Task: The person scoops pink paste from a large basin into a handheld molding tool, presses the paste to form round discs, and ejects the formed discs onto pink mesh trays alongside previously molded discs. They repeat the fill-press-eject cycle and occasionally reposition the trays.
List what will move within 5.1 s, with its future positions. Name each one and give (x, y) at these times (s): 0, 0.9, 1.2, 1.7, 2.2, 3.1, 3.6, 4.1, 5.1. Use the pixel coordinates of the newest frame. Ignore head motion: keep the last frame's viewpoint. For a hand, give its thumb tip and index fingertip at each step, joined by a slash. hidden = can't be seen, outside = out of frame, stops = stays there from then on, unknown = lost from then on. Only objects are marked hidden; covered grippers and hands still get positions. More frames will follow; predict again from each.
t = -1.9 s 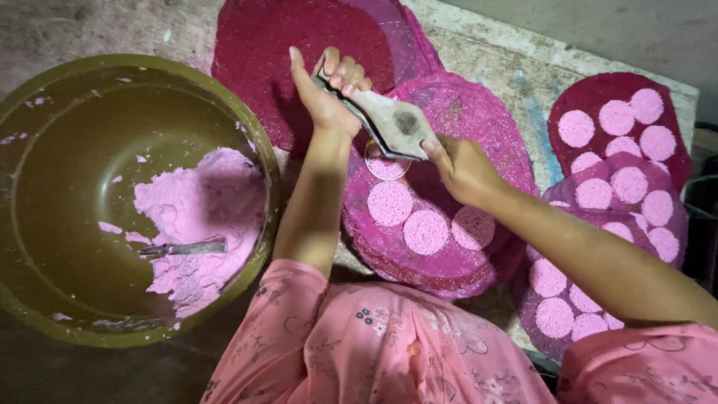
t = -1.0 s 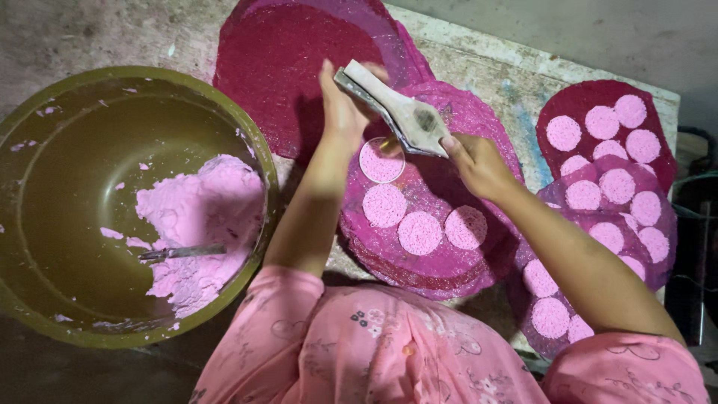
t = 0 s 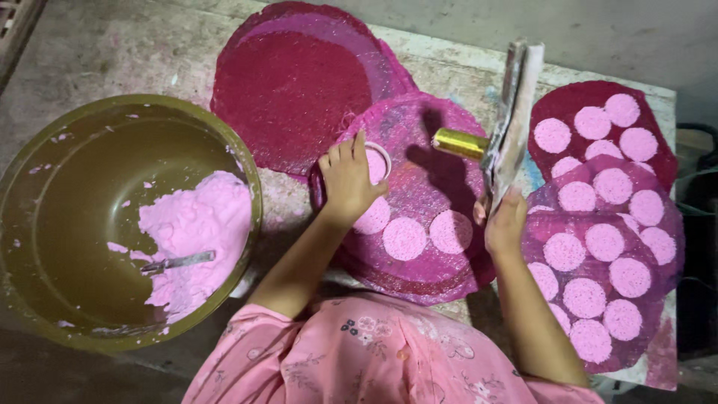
metal press base with brass barrel: (489, 149) (312, 372) (242, 345) (168, 233) (82, 271) (44, 257) (141, 220) (156, 235) (150, 239)
metal press handle with white plunger: (512, 146) (354, 378) (316, 384) (145, 162) (48, 196) (10, 191) (156, 150) (180, 182) (177, 176)
white ring mold: (370, 164) (400, 123) stops
flat metal knife: (179, 263) (179, 263) (179, 263) (179, 263) (194, 265) (215, 270) (94, 214) (132, 239) hidden
left hand: (387, 185)/(359, 129) (325, 379)/(330, 359) (213, 340)/(224, 344) (191, 251)/(199, 251) (112, 246)/(82, 233) (70, 240)/(26, 226) (175, 217)/(144, 190) (173, 232)/(160, 209) (177, 238)/(149, 199)
right hand: (522, 182)/(487, 192) (391, 388)/(401, 336) (350, 378)/(374, 345) (204, 159)/(154, 142) (234, 220)/(241, 218) (269, 260)/(235, 257) (174, 196)/(178, 184) (212, 219)/(206, 213) (132, 254)/(111, 236)

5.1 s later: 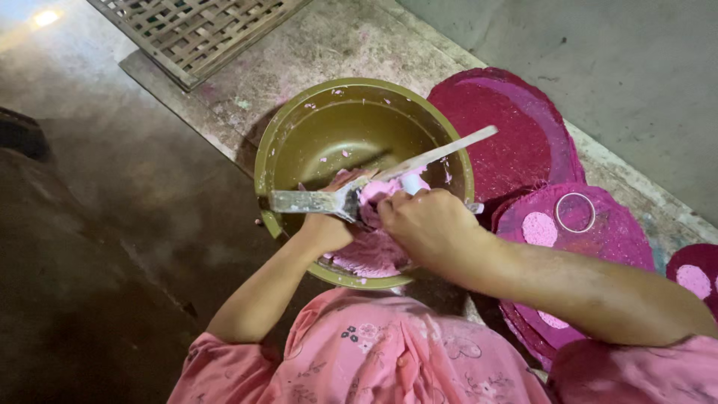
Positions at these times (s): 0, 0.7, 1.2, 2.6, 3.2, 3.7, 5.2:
metal press base with brass barrel: (352, 203) (338, 196) (351, 195) (330, 156) (287, 140) (413, 261) (673, 326)
metal press handle with white plunger: (404, 168) (383, 154) (394, 148) (332, 85) (310, 74) (556, 281) outside
flat metal knife: hidden (387, 189) (402, 194) (393, 163) (355, 229) hidden (358, 236)
round magenta mesh tray: (577, 269) (577, 269) (577, 269) (577, 269) (577, 269) (577, 269) (556, 276)
left hand: (369, 212)/(374, 174) (365, 204)/(364, 195) (361, 197)/(356, 156) (341, 153)/(331, 125) (311, 149)/(314, 144) (428, 286)/(440, 260) (483, 246)/(478, 240)
right hand: (395, 213)/(382, 193) (422, 203)/(402, 189) (442, 217)/(427, 199) (411, 202)/(396, 172) (382, 221)/(374, 188) (539, 298)/(538, 233) (619, 397)/(623, 353)

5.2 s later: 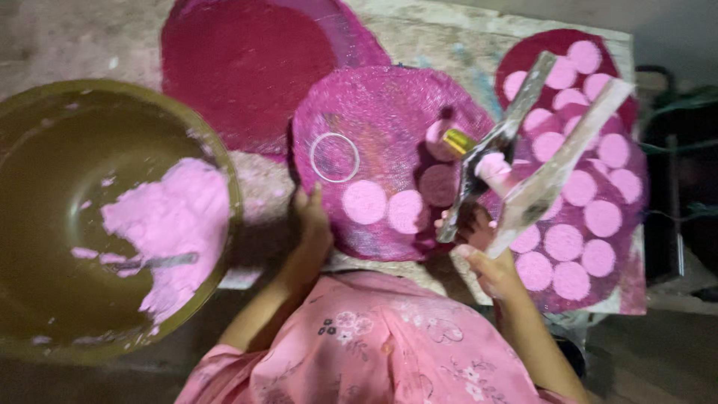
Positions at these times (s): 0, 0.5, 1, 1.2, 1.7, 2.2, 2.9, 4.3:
metal press base with brass barrel: (485, 157) (460, 159) (446, 161) (361, 202) (368, 166) (345, 169) (338, 167) (495, 137)
metal press handle with white plunger: (536, 193) (519, 185) (498, 180) (425, 186) (407, 127) (364, 139) (358, 140) (549, 145)
white ring mold: (334, 157) (334, 157) (342, 171) (341, 176) (341, 176) (341, 176) (341, 176) (350, 157)
round magenta mesh tray: (393, 162) (379, 147) stops
left hand: (316, 174)/(314, 169) (336, 201)/(300, 145) (355, 190)/(311, 130) (266, 97)/(340, 82) (283, 112)/(297, 75) (258, 107)/(267, 89) (254, 85)/(271, 77) (353, 186)/(339, 123)
right hand: (461, 253)/(463, 204) (446, 251)/(446, 204) (446, 247)/(443, 199) (460, 221)/(400, 236) (460, 146)/(442, 173) (411, 154)/(407, 191) (396, 159)/(399, 195) (547, 193)/(503, 168)

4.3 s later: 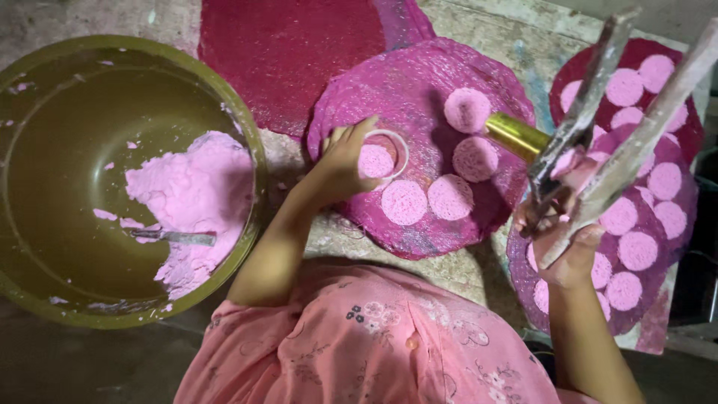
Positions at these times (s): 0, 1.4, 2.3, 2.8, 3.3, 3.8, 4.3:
metal press base with brass barrel: (550, 159) (437, 156) (427, 140) (436, 127) (569, 173) (587, 194) (592, 197)
metal press handle with white plunger: (611, 180) (462, 139) (453, 126) (464, 130) (607, 172) (622, 201) (623, 205)
white ring mold: (384, 155) (423, 161) (423, 161) (423, 161) (429, 163) (422, 162) (422, 159)
left hand: (381, 184)/(377, 116) (374, 69)/(392, 86) (366, 43)/(387, 65) (367, 52)/(398, 49) (447, 168)/(442, 149) (433, 149)/(432, 149) (421, 186)/(424, 124)
right hand: (601, 233)/(550, 192) (490, 159)/(502, 189) (482, 146)/(485, 168) (491, 161)/(473, 166) (597, 231)/(553, 211) (606, 251)/(565, 233) (603, 251)/(567, 233)

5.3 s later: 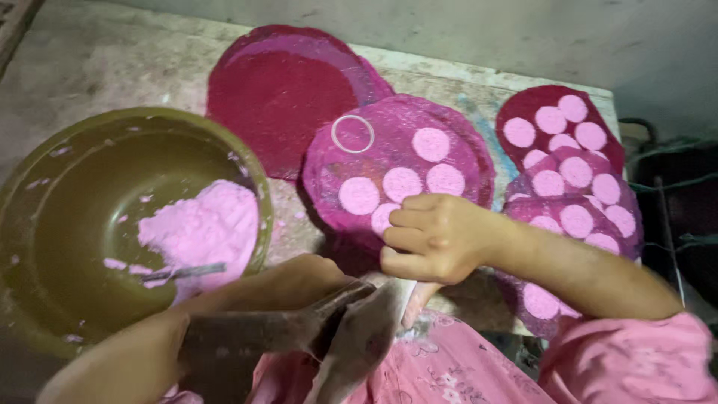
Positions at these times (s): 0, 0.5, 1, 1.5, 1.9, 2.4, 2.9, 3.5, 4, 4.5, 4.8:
metal press base with brass barrel: (309, 328) (164, 287) (48, 291) (36, 309) (48, 308) (51, 307) (43, 310) (113, 274) (95, 247) (83, 233) (85, 230)
metal press handle with white plunger: (365, 334) (303, 352) (49, 209) outside (5, 239) (7, 237) outside (101, 196) (82, 193) (21, 154) (60, 165)
flat metal knife: (183, 273) (183, 273) (183, 273) (179, 279) (175, 284) (171, 291) (174, 269) (178, 237) (133, 221) (170, 200) (171, 235)
left hand: (352, 320)/(357, 307) (186, 320)/(197, 295) (94, 284)/(91, 276) (62, 280)/(26, 268) (77, 277)/(47, 265) (82, 277)/(48, 269) (71, 276)/(39, 266) (120, 262)/(70, 225) (124, 242)/(118, 223) (114, 217)/(62, 190) (112, 222)/(26, 189)
right hand: (405, 317)/(410, 257) (330, 321)/(343, 291) (215, 234)/(209, 222) (166, 215)/(171, 210) (155, 222)/(132, 211) (215, 280)/(191, 278) (176, 276)/(175, 249) (212, 219)/(214, 226) (206, 217)/(192, 208) (219, 222)/(204, 208) (206, 243)/(197, 227)

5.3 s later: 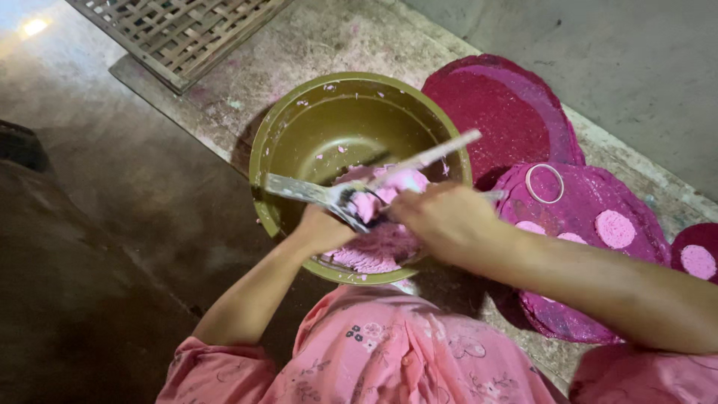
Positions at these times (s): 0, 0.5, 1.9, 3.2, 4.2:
metal press base with brass barrel: (357, 204) (357, 197) (313, 159) (420, 225) (587, 272)
metal press handle with white plunger: (398, 171) (407, 162) (316, 99) (608, 202) (660, 307)
flat metal knife: (381, 202) hidden (355, 188) hidden (358, 223)
left hand: (374, 212)/(373, 181) (377, 203)/(380, 175) (319, 158)/(287, 113) (445, 245)/(446, 233) (596, 299)/(604, 280)
right hand: (413, 219)/(395, 201) (401, 216)/(391, 196) (386, 221)/(372, 193) (594, 225)/(595, 158) (672, 386)/(609, 303)

